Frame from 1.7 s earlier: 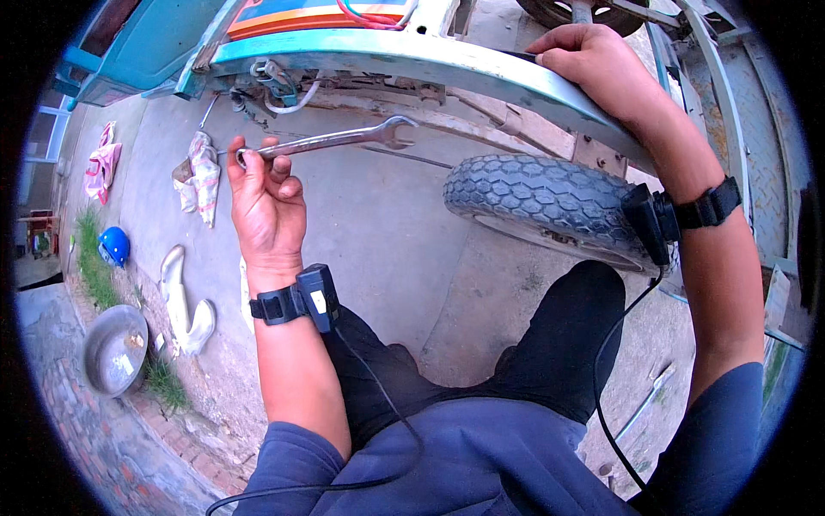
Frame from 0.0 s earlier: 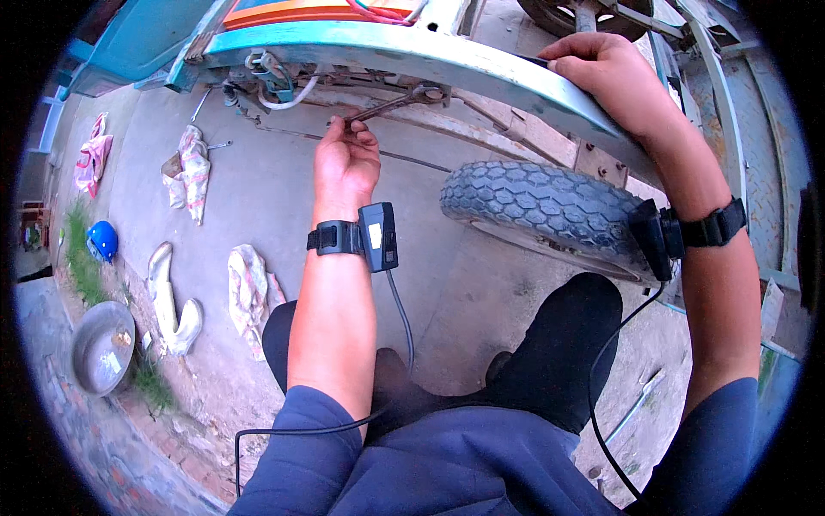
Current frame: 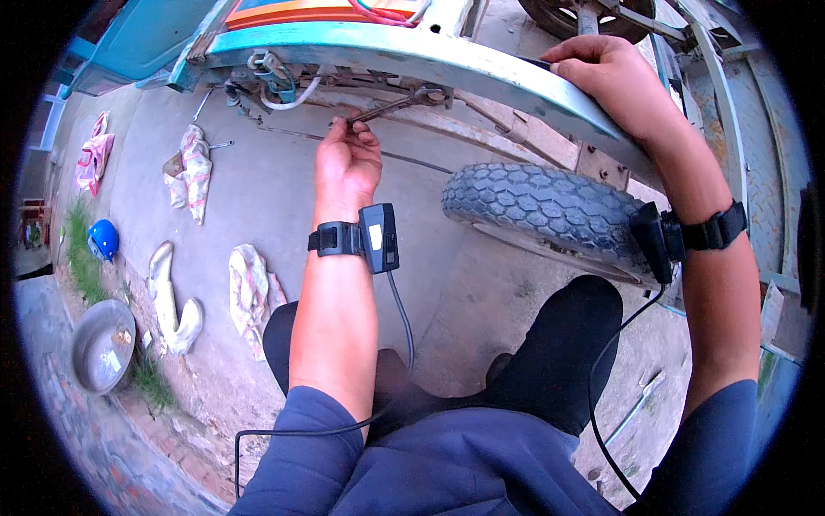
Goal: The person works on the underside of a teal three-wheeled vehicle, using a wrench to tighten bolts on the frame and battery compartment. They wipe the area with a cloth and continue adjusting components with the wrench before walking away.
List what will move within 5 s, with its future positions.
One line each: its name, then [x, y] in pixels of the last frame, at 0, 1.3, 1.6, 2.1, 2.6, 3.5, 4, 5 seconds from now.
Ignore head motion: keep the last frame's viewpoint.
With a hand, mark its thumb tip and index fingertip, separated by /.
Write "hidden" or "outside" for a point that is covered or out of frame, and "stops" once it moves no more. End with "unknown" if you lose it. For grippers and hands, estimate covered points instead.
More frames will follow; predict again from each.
shiny silver combination wrench: [383, 110] [365, 98] [361, 101] [347, 96] [343, 94] hidden hidden hidden
dark rusty wrench: [539, 63] hidden [536, 64] [532, 65] [526, 64] [510, 80] [511, 77] [501, 102]
left hand: [335, 121]/[345, 119] [287, 99]/[308, 95] [299, 97]/[314, 98] [303, 87]/[317, 91] [301, 78]/[316, 91] [290, 53]/[320, 92] [294, 70]/[324, 98] [292, 63]/[324, 84]

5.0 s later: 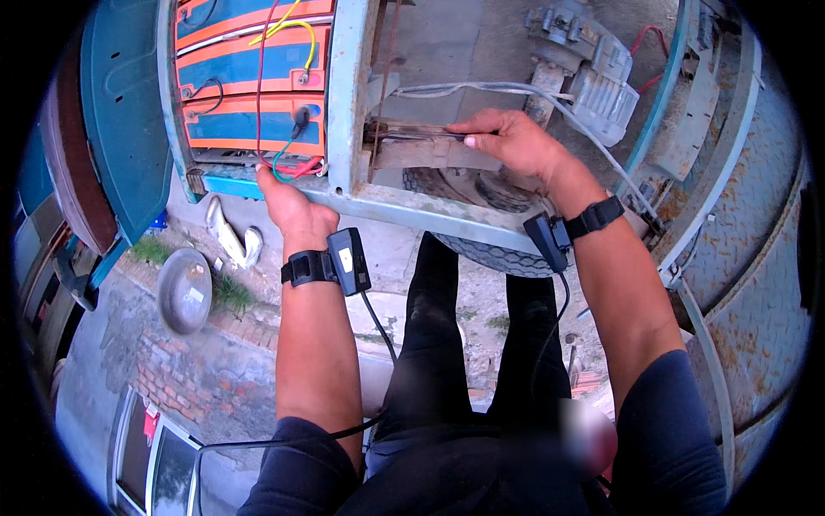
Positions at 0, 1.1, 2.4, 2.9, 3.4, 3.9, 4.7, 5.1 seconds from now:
dark rusty wrench: [428, 132] [438, 147] [422, 132] [416, 149] [444, 145] [425, 140] [416, 135] [416, 152]
right hand: [468, 143]/[451, 130] [474, 165]/[462, 148] [451, 140]/[435, 128] [431, 169]/[430, 154] [467, 164]/[458, 145] [453, 150]/[439, 136] [444, 141]/[428, 129] [435, 166]/[429, 155]

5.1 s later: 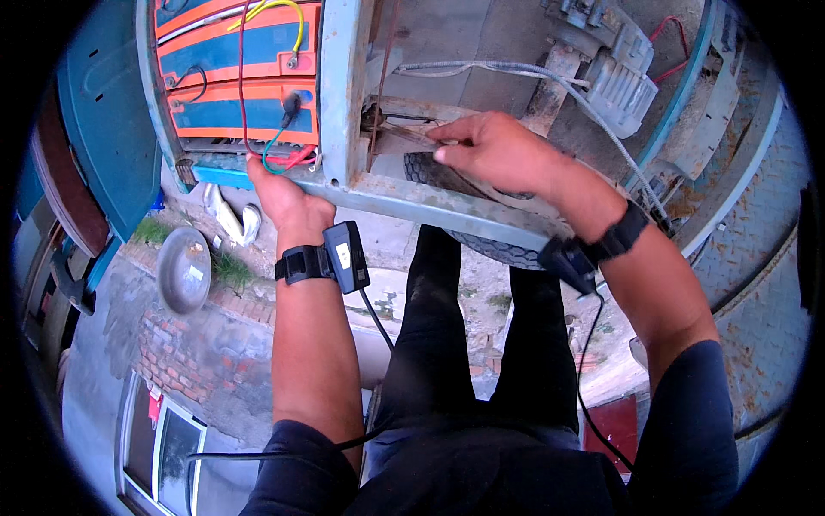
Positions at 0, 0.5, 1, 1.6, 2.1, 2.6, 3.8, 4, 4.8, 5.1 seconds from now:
dark rusty wrench: [418, 138] [456, 135] [425, 127] [423, 132] [428, 155] [428, 122] [422, 152] [447, 133] [427, 121] [421, 112]
right hand: [438, 154]/[432, 141] [470, 168]/[462, 142] [454, 141]/[436, 123] [451, 147]/[439, 129] [449, 186]/[442, 158] [461, 135]/[438, 117] [440, 177]/[439, 160] [465, 158]/[455, 136] [457, 133]/[440, 116] [450, 117]/[432, 103]

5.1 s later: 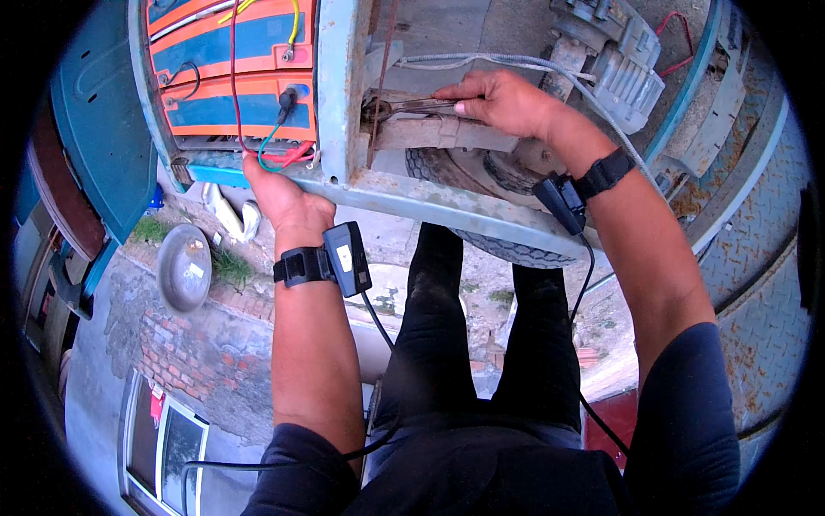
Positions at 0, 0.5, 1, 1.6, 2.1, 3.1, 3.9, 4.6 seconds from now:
dark rusty wrench: [424, 104] [421, 124] [459, 121] [423, 102] [420, 114] [434, 117] [426, 115] [425, 150]
right hand: [454, 110]/[435, 96] [446, 143]/[435, 123] [481, 152]/[472, 128] [455, 109]/[435, 95] [447, 124]/[431, 110] [466, 135]/[450, 117] [453, 128]/[434, 109] [441, 185]/[435, 153]

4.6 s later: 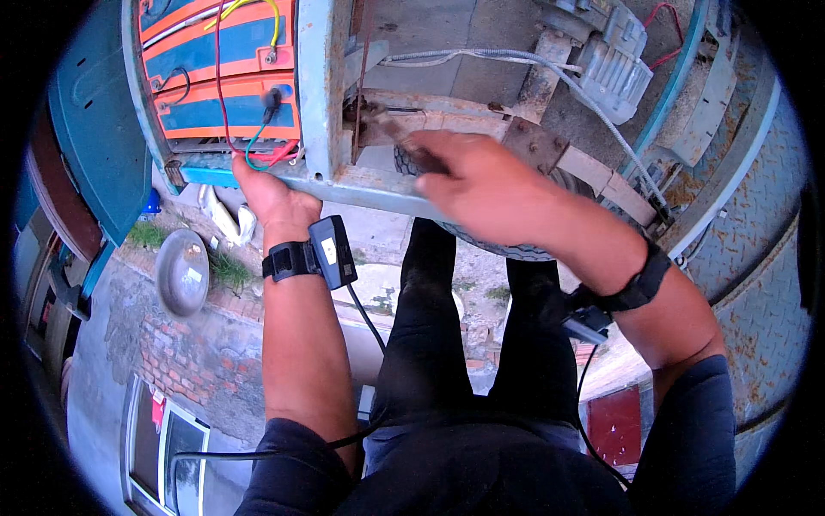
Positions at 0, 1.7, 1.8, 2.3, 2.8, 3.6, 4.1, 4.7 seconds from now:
dark rusty wrench: [410, 143] [407, 129] [388, 139] [428, 118] [410, 106] [408, 127] [430, 122] [432, 99]
right hand: [426, 178]/[421, 146] [429, 151]/[420, 130] [405, 175]/[412, 150] [460, 135]/[440, 110] [445, 116]/[421, 100] [434, 148]/[428, 128] [450, 160]/[453, 140] [468, 115]/[451, 97]

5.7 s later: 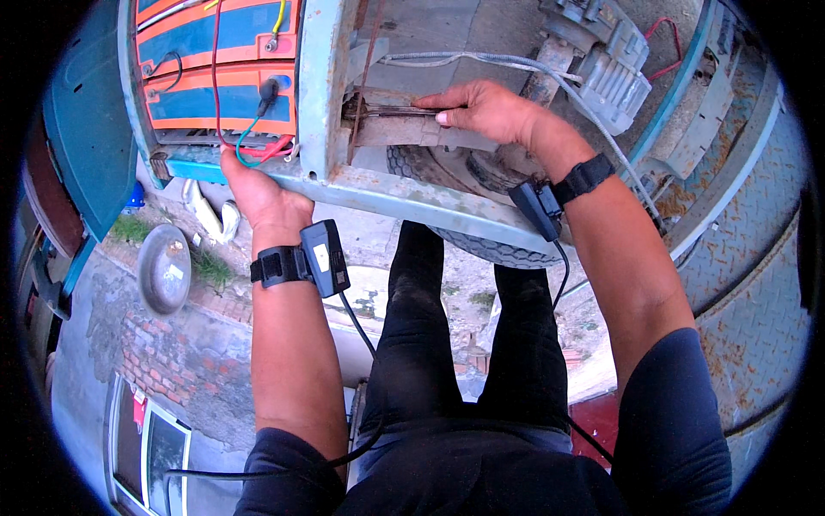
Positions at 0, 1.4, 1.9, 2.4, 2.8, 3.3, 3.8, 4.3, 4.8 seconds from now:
dark rusty wrench: [407, 111] [418, 109] [407, 101] [404, 107] [403, 107] [412, 127] [467, 116] [416, 106] [400, 102]
right hand: [437, 119]/[417, 104] [454, 126]/[435, 105] [437, 105]/[416, 91] [434, 111]/[413, 97] [437, 117]/[419, 102] [441, 156]/[430, 135] [498, 139]/[489, 117] [450, 116]/[431, 99] [429, 104]/[411, 93]

